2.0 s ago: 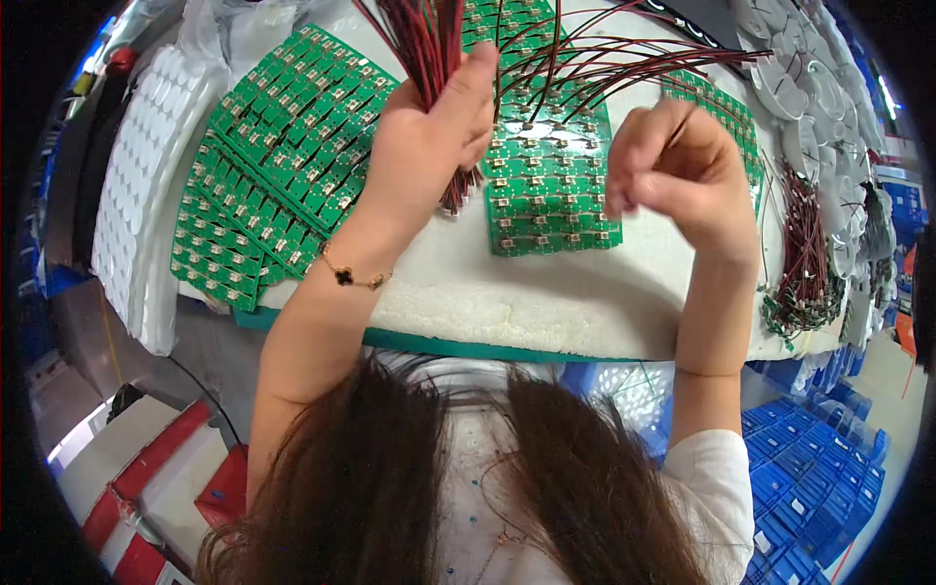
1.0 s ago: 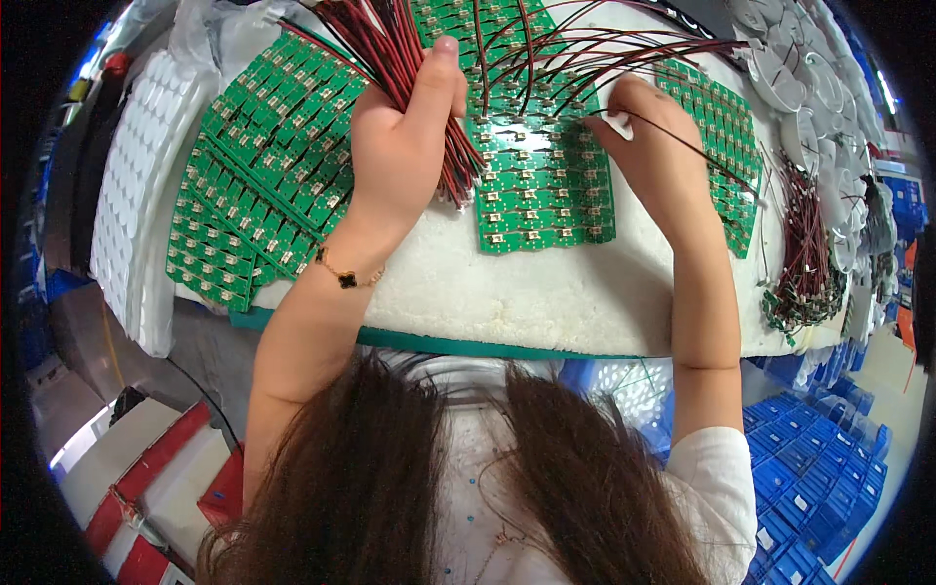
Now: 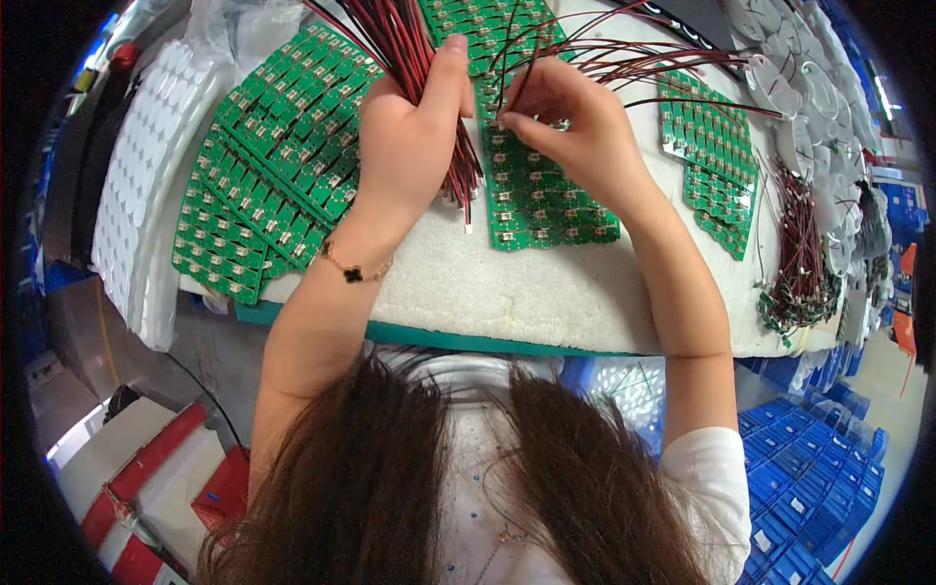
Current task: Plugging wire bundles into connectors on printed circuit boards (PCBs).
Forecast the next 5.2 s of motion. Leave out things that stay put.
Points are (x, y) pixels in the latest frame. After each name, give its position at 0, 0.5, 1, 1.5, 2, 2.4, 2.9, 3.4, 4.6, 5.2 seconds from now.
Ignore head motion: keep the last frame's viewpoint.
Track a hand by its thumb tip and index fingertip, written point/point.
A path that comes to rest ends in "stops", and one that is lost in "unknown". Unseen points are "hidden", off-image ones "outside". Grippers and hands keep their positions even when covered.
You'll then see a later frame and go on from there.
bundle of red and black wires: (418, 76) (418, 80) (393, 76) (387, 75) (398, 79) (396, 79) (409, 80) (417, 83) (409, 82) (410, 75)
red and black wire lead: hidden hidden hidden (554, 39) (629, 182) (620, 190) hidden hidden hidden hidden
red and black wire lead: hidden hidden hidden hidden hidden hidden (480, 116) (652, 85) (596, 90) hidden
left hand: (471, 38)/(479, 103) (465, 36)/(475, 101) (434, 30)/(448, 90) (408, 18)/(442, 78) (432, 35)/(461, 103) (425, 37)/(454, 102) (433, 23)/(469, 77) (471, 36)/(480, 109) (462, 34)/(473, 103) (454, 40)/(470, 98)
right hand: (520, 116)/(530, 103) (520, 134)/(524, 118) (489, 170)/(514, 166) (564, 92)/(561, 81) (561, 121)/(547, 101) (543, 119)/(542, 107) (522, 156)/(524, 153) (611, 125)/(616, 109) (579, 128)/(583, 114) (509, 176)/(528, 174)

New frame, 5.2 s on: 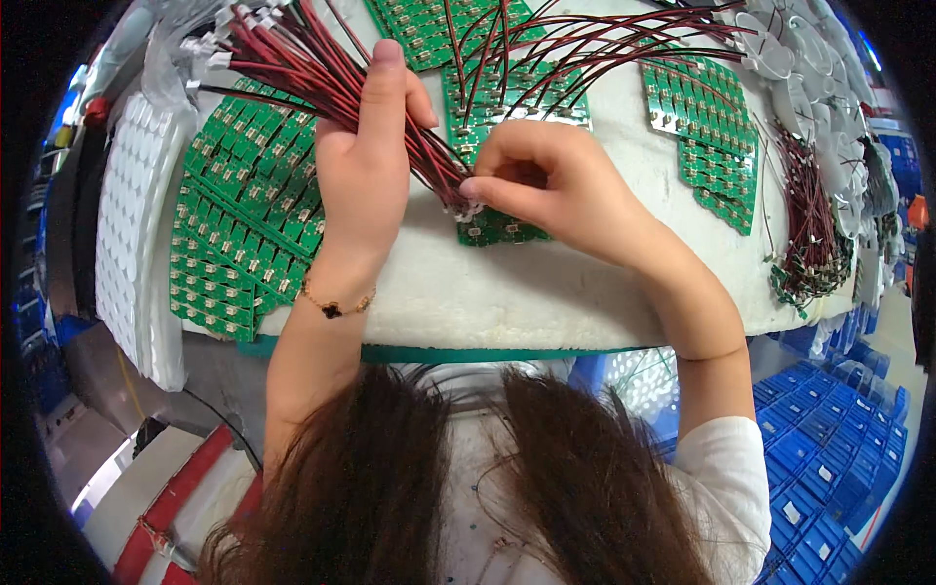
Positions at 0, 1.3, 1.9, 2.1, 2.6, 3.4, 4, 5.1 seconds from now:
bundle of red and black wires: (354, 99) (351, 105) (348, 104) (349, 105) (346, 107) (349, 96) (347, 96) (294, 114)
green circuit board panel: (521, 124) (521, 124) (521, 124) (521, 124) (521, 149) (526, 148) (526, 148) (516, 165)
red and black wire lead: (443, 149) (673, 66) (677, 153) (681, 173) (663, 176) (660, 147) stops
red and black wire lead: hidden hidden hidden hidden hidden (446, 111) (664, 12) (608, 141)
left hand: (391, 52)/(424, 110) (395, 45)/(425, 117) (393, 46)/(423, 113) (394, 44)/(425, 113) (386, 46)/(415, 113) (391, 39)/(433, 101) (399, 48)/(431, 101) (306, 53)/(355, 73)
right hand: (480, 184)/(502, 179) (608, 115)/(621, 102) (601, 121)/(590, 113) (599, 121)/(589, 111) (588, 119)/(582, 103) (500, 126)/(496, 134) (697, 40)/(670, 14) (508, 137)/(507, 129)

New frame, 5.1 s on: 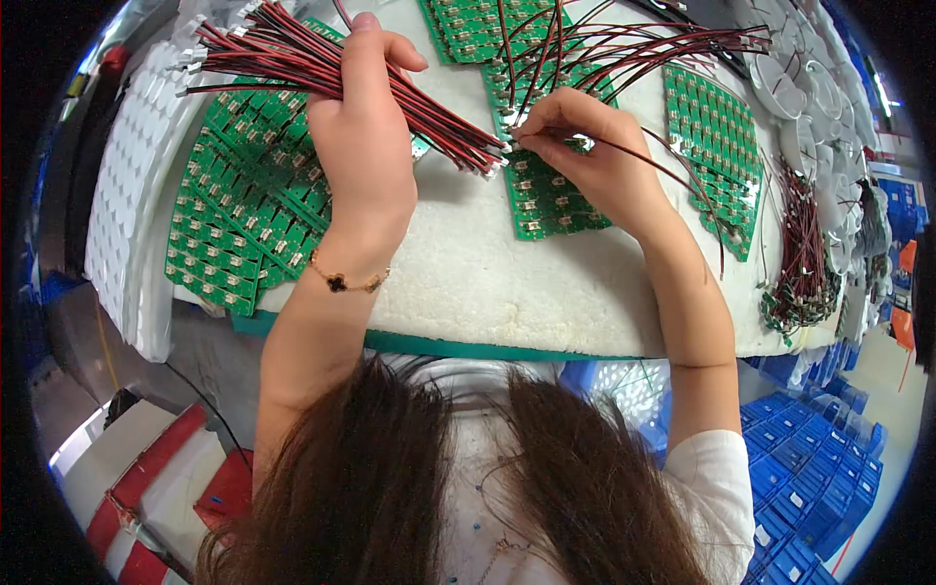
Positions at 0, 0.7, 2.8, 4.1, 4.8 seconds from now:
bundle of red and black wires: (344, 76) (348, 77) (382, 70) stops
green circuit board panel: (553, 164) (540, 152) (555, 156) (529, 119) (529, 119)
red and black wire lead: (636, 155) (612, 196) hidden hidden hidden
red and black wire lead: hidden hidden (672, 137) (672, 157) (672, 157)
red and black wire lead: hidden hidden hidden (502, 148) (703, 202)
left hand: (370, 18)/(413, 48) (384, 28)/(421, 63) (423, 12)/(441, 68) (413, 8)/(442, 71) (412, 5)/(439, 69)
right hand: (542, 137)/(543, 130) (537, 136)/(528, 118) (579, 134)/(575, 124) (545, 177)/(531, 148) (711, 192)/(697, 170)

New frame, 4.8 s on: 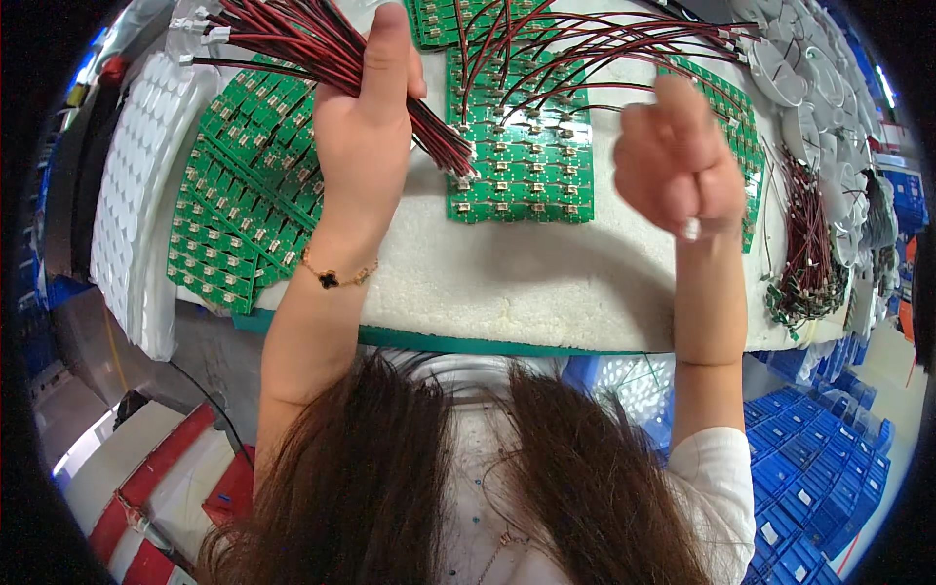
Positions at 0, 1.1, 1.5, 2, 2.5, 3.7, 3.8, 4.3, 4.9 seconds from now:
green circuit board panel: (519, 132) (519, 134) (519, 117) (519, 117) (519, 117) (519, 138) (518, 138) (545, 123) (545, 123)
red and black wire lead: (687, 190) (653, 96) (658, 106) (658, 106) (658, 106) hidden hidden hidden hidden
red and black wire lead: hidden hidden hidden (466, 170) (685, 131) (670, 176) (669, 175) (678, 97) (678, 97)
left hand: (383, 8)/(417, 69) (385, 16)/(406, 85) (385, 23)/(400, 100) (401, 12)/(416, 93) (384, 5)/(413, 82) (371, 4)/(403, 75) unknown
right hand: (696, 180)/(680, 157) (560, 123)/(563, 103) (520, 167)/(532, 161) (505, 199)/(522, 201) (654, 253)/(639, 224) (600, 130)/(587, 119) (593, 130)/(582, 117) (542, 192)/(566, 184) (603, 185)/(595, 178)

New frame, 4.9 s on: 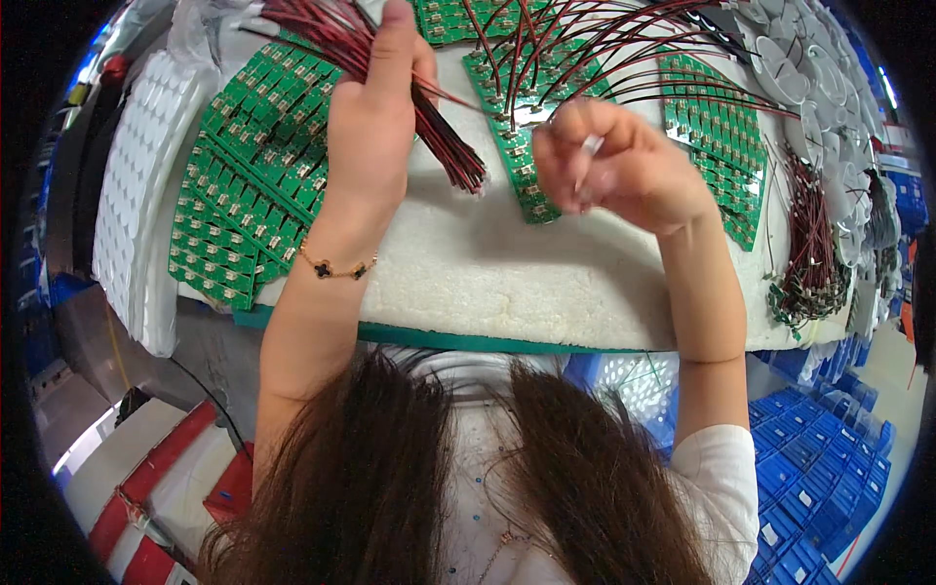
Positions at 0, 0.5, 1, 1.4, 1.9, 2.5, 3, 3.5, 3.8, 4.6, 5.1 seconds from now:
red and black wire lead: (585, 158) (641, 105) (642, 170) (495, 221) hidden hidden hidden hidden hidden hidden hidden
red and black wire lead: (446, 97) (456, 123) (456, 121) (458, 122) (457, 123) (567, 99) (568, 102) (420, 174) (479, 77) hidden hidden
red and black wire lead: hidden hidden hidden hidden hidden hidden hidden hidden hidden (589, 120) (480, 205)
left hand: (400, 0)/(424, 73) (426, 12)/(423, 75) (420, 31)/(438, 99) (429, 12)/(428, 79) (428, 14)/(428, 75) (390, 16)/(425, 91) (410, 23)/(432, 103) (423, 25)/(439, 103) (416, 28)/(435, 103) (424, 33)/(436, 109) (425, 25)/(444, 100)
right hand: (602, 181)/(595, 173) (549, 142)/(542, 129) (547, 146)/(543, 135) (531, 146)/(533, 132) (513, 137)/(494, 135) (532, 147)/(529, 136) (535, 155)/(528, 145) (522, 159)/(514, 143) (526, 147)/(545, 137) (536, 176)/(543, 157) (536, 175)/(530, 162)

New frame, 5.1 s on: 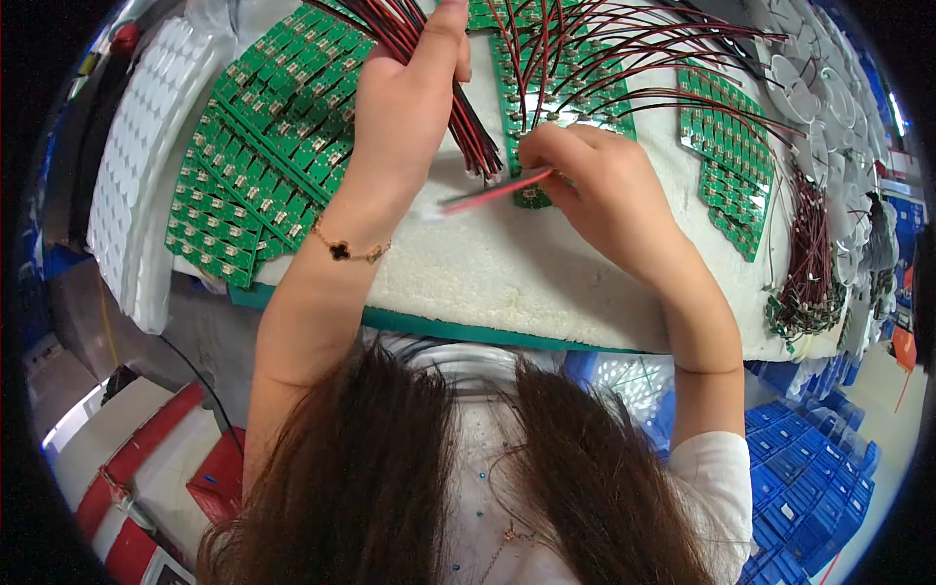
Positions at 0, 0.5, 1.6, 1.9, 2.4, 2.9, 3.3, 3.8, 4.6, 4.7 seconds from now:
bundle of red and black wires: (412, 51) (408, 53) (423, 54) (452, 56) (420, 51) (375, 49) (372, 51) (369, 45) (379, 39) (376, 38)
green circuit board panel: (563, 110) (563, 110) (563, 110) (563, 110) (563, 110) (558, 111) (547, 133) stops
red and black wire lead: (494, 193) (427, 106) (539, 97) (539, 97) hidden hidden hidden hidden hidden hidden
red and black wire lead: hidden hidden (509, 84) (818, 202) (664, 191) (626, 116) (657, 129) (657, 129) hidden hidden
red and black wire lead: hidden hidden hidden hidden hidden hidden hidden (459, 132) (732, 140) (733, 155)
left hand: (459, 6)/(470, 82) (455, 16)/(467, 90) (463, 8)/(469, 92) (520, 30)/(483, 102) (479, 28)/(478, 89) outside/(430, 44) outside/(414, 60) (416, 1)/(422, 66) outside/(443, 67) outside/(434, 65)
right hand: (553, 167)/(549, 154) (540, 189)/(548, 177) (614, 186)/(596, 166) (854, 246)/(829, 191) (562, 194)/(552, 178) (537, 191)/(542, 169) (507, 141)/(519, 135) (504, 172)/(501, 168) (778, 163)/(742, 139) (783, 190)/(759, 165)

